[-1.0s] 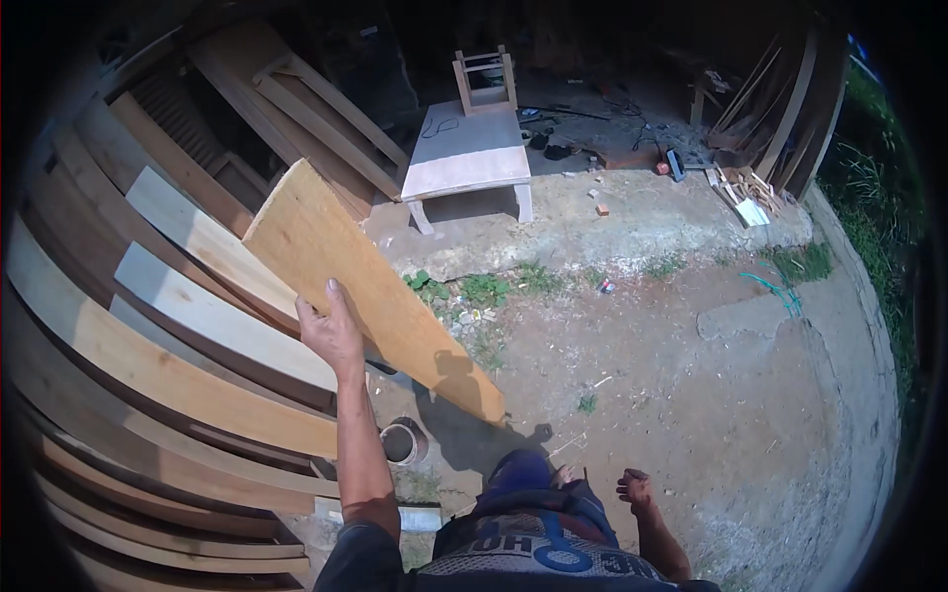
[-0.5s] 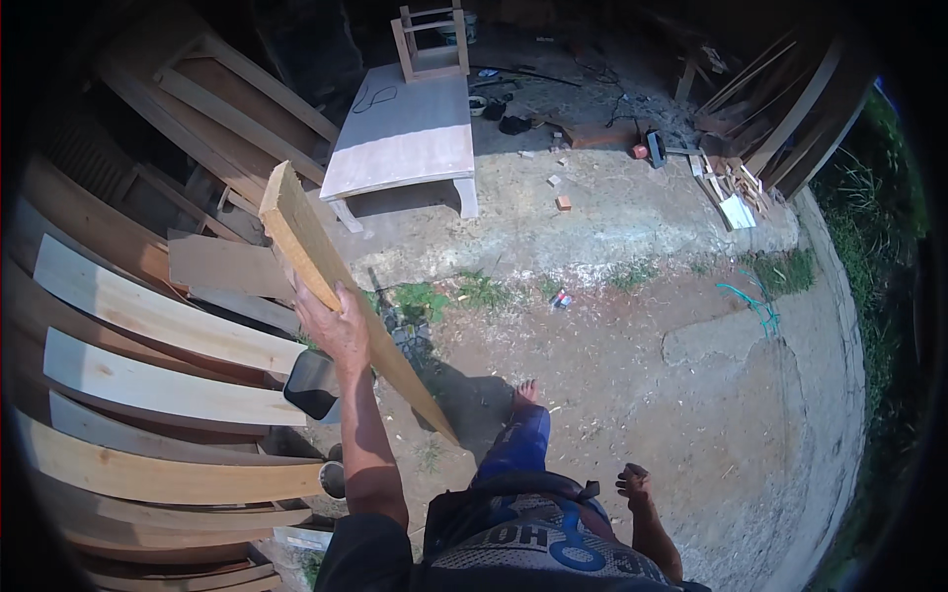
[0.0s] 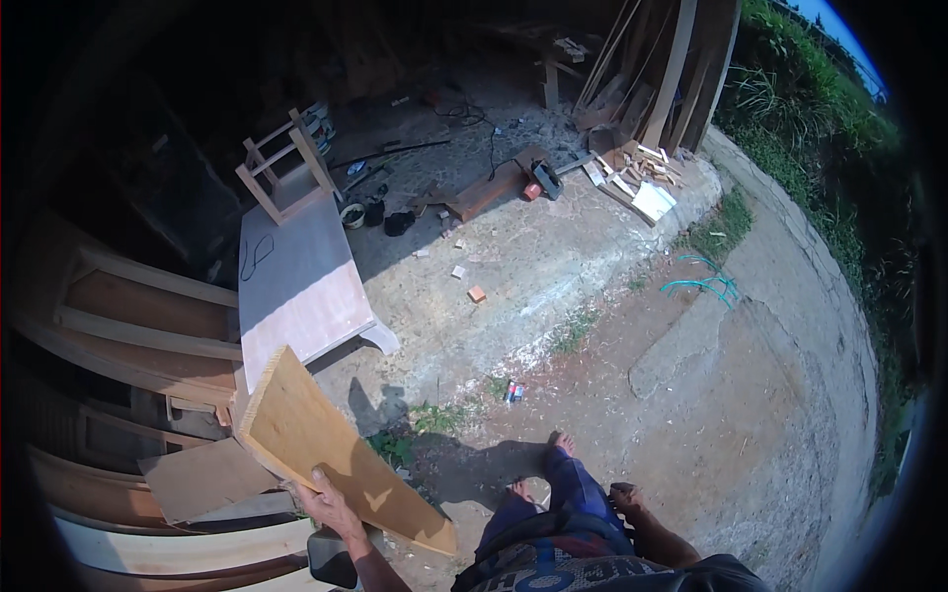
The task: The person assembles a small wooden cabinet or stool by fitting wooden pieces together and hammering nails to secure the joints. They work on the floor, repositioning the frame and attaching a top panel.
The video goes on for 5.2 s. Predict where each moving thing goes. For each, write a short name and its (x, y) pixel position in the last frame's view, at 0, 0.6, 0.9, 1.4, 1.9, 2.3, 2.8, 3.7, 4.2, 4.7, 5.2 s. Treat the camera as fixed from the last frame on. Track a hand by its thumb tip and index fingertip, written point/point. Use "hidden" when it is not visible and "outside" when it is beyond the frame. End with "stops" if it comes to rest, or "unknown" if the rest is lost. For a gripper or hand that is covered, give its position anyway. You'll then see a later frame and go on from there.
wide yellowish wooden plank: (333, 459) (345, 204) (396, 139) (426, 104) (449, 92) (481, 64) (565, 52) (558, 42) (541, 30) (507, 16) (503, 16)
left hand: (313, 469)/(304, 461) (301, 218)/(282, 231) (381, 142)/(363, 152) (411, 102)/(405, 113) (439, 77)/(430, 96) (470, 46)/(461, 63) (535, 67)/(532, 77) (546, 57)/(537, 54) (539, 40)/(525, 37) (507, 29)/(503, 21) (507, 25)/(504, 21)
right hand: (610, 489)/(610, 485) (614, 350)/(612, 351) (591, 281)/(589, 287) (616, 250)/(616, 257) (627, 185)/(626, 192) (590, 63)/(585, 61) (570, 21)/(568, 10) (585, 27)/(590, 36) (577, 26)/(581, 31) (535, 4)/(542, 7) outside/(526, 4)

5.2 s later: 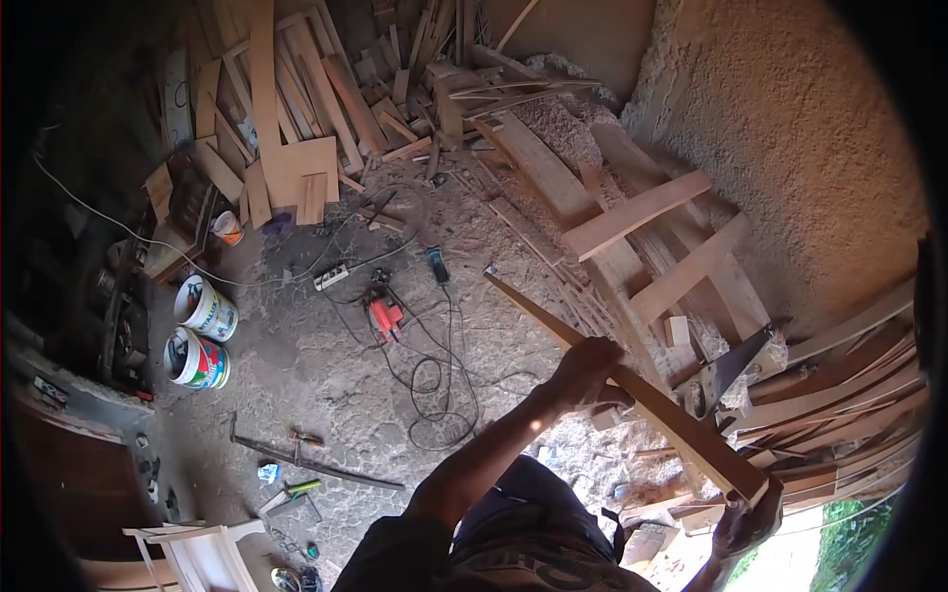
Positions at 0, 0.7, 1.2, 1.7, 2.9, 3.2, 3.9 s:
wide yellowish wooden plank: (637, 388) (583, 276) (568, 273) (553, 270) (575, 280) stops
left hand: (626, 399)/(625, 359) (386, 489)/(385, 492) (394, 485)/(391, 487) (418, 493)/(413, 490) (404, 469)/(400, 475) (383, 473)/(391, 476) (407, 461)/(409, 468)
right hand: (735, 494)/(754, 472) (651, 309)/(670, 284) (633, 306)/(654, 283) (630, 285)/(649, 267) (687, 276)/(708, 230) (672, 276)/(715, 230) (688, 274)/(712, 230)

